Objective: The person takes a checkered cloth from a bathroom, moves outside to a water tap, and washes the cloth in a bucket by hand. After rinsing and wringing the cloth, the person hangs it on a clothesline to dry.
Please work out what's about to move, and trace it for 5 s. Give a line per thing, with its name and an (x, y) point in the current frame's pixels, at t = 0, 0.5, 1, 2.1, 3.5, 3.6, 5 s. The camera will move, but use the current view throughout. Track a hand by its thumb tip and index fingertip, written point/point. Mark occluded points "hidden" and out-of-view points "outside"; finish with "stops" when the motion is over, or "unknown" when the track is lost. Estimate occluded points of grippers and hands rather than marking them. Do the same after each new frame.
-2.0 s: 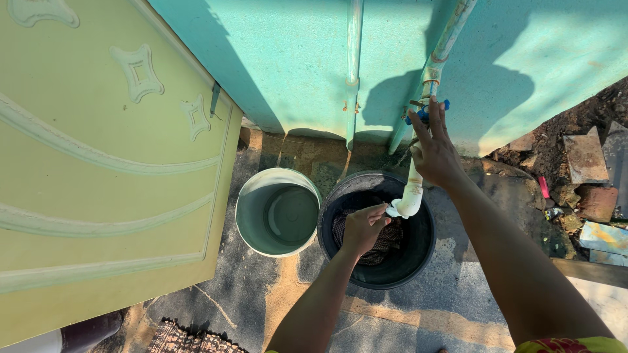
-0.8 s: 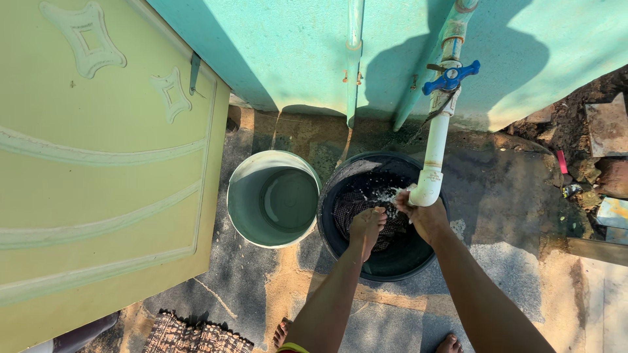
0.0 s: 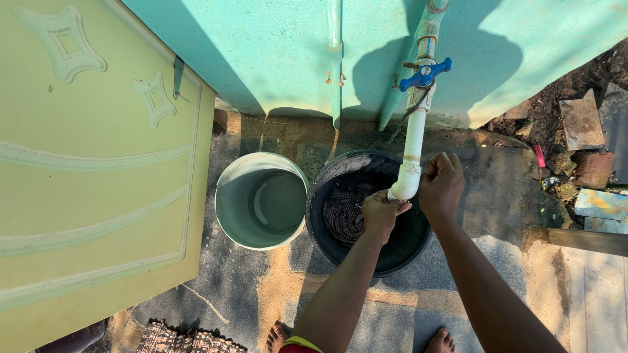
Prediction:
checkered cloth: (346, 214) (346, 214) (346, 214) (358, 210) (356, 199) (357, 202) (350, 214)
left hand: (403, 201)/(401, 198) (392, 200)/(394, 202) (389, 210)/(390, 206) (335, 216)/(340, 210) (337, 219)/(342, 211) (338, 219)/(343, 211) (347, 207)/(353, 208)
right hand: (429, 171)/(435, 174) (412, 94)/(415, 71) (405, 78)/(426, 64) (366, 239)/(363, 231) (360, 229)/(360, 218) (361, 223)/(365, 209) (355, 219)/(359, 225)

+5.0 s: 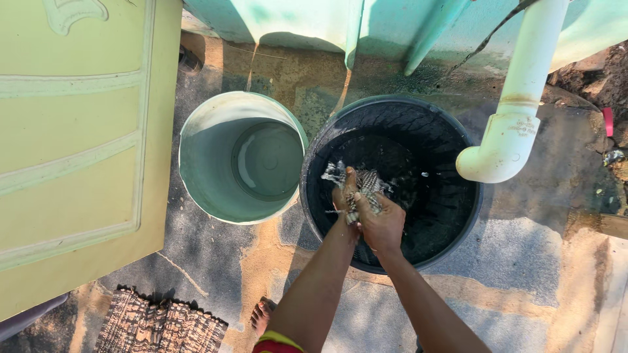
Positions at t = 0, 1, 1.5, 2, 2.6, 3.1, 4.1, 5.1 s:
checkered cloth: (361, 190) (372, 201) (373, 194) (402, 222) (382, 213) (380, 195) (398, 206) (390, 218)
left hand: (354, 176)/(362, 176) (364, 175)/(370, 181) (364, 177)/(370, 178) (393, 233)/(394, 221) (363, 179)/(369, 200) (354, 158)/(359, 177) (399, 176)/(399, 191) (354, 160)/(367, 181)
right hand: (365, 193)/(370, 202) (380, 184)/(377, 196) (371, 194)/(373, 209) (412, 165)/(395, 170) (389, 175)/(385, 196) (361, 185)/(355, 191) (408, 139)/(413, 165) (370, 179)/(366, 204)

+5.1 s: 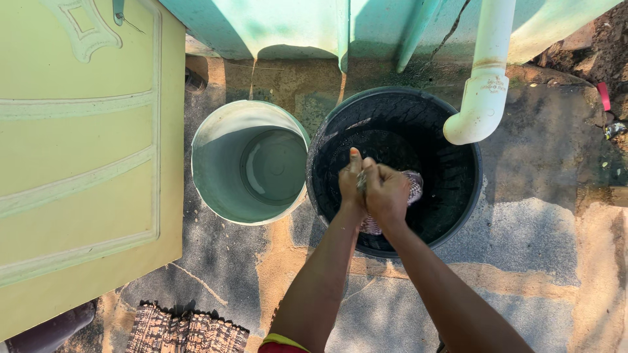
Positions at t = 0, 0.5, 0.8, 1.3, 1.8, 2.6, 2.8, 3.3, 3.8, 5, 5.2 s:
checkered cloth: (391, 194) (390, 178) (376, 176) (383, 166) (383, 161) (367, 168) (361, 172) (383, 177) (368, 184) (391, 165) (386, 168)
left hand: (353, 151)/(368, 169) (377, 165)/(356, 178) (354, 169)/(351, 162) (334, 147)/(345, 120) (338, 147)/(340, 126) (341, 148)/(332, 155) (353, 163)/(350, 150) (370, 200)/(356, 175) (362, 192)/(360, 177) (358, 142)/(361, 121) (357, 141)/(354, 134)
right hand: (369, 163)/(369, 188) (414, 144)/(418, 163) (392, 165)/(398, 163) (361, 199)/(359, 174) (373, 183)/(375, 175) (375, 183)/(378, 160) (358, 180)/(360, 158) (388, 170)/(384, 154) (366, 207)/(358, 158) (362, 174)/(364, 157) (357, 152)/(356, 143)

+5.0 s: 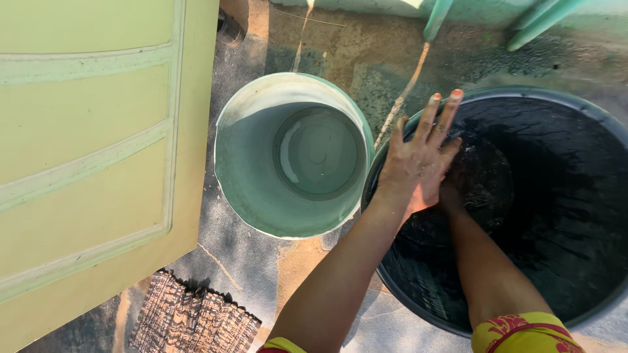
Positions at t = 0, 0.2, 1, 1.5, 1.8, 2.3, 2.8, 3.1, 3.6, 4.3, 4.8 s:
checkered cloth: (463, 176) (463, 186) (444, 214) (466, 197) (498, 286) hidden (549, 308) outside (461, 214) (449, 178) (445, 177)
left hand: (445, 161)/(458, 132) (444, 160)/(441, 147) (451, 146)/(447, 132) (452, 175)/(446, 168) (422, 272)/(425, 202) (551, 278)/(513, 218) outside/(546, 296) outside (422, 219)/(435, 209) (405, 207)/(427, 168) (401, 207)/(402, 176)
right hand: (420, 180)/(428, 158) (426, 157)/(425, 144) (436, 154)/(442, 144) (474, 223)/(478, 218) (525, 300)/(560, 296) unknown

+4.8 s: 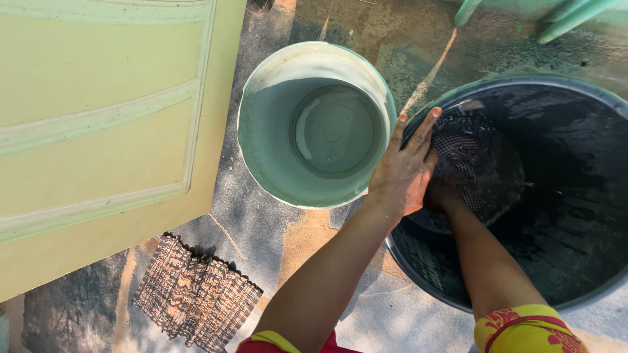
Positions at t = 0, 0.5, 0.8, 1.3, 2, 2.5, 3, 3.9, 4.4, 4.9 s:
checkered cloth: (459, 162) (455, 195) (503, 268) outside hidden hidden hidden outside hidden hidden
left hand: (420, 178)/(424, 148) (438, 217)/(427, 212) (489, 211)/(502, 227) (577, 218)/(609, 245) unknown
right hand: (423, 194)/(430, 174) (453, 241)/(458, 220) (511, 328)/(527, 280) unknown

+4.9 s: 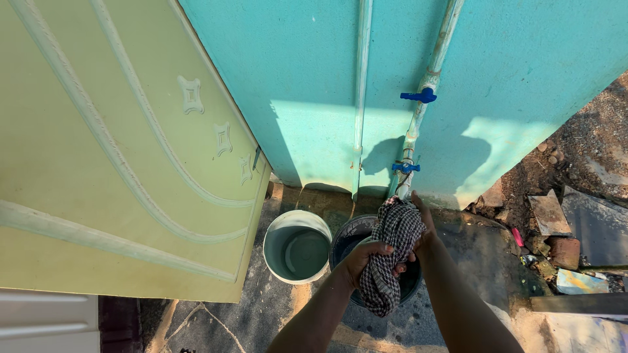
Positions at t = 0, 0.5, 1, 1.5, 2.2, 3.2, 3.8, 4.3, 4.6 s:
checkered cloth: (391, 253) (373, 239) (387, 231) (424, 244) (395, 257) (433, 242) (403, 258) (399, 239) (393, 208)
left hand: (387, 247)/(407, 253) (361, 226)/(383, 218) (384, 219)/(402, 214) (397, 216)/(437, 223) (412, 238)/(393, 234) (397, 198)/(461, 226) (428, 259)/(423, 243) (422, 234)/(388, 212) (416, 235)/(387, 221)
right hand: (420, 195)/(397, 201) (391, 206)/(391, 198) (420, 185)/(410, 195) (451, 169)/(422, 168) (381, 211)/(383, 195) (484, 177)/(443, 136) (401, 216)/(387, 214) (392, 196)/(397, 183) (392, 194)/(407, 178)

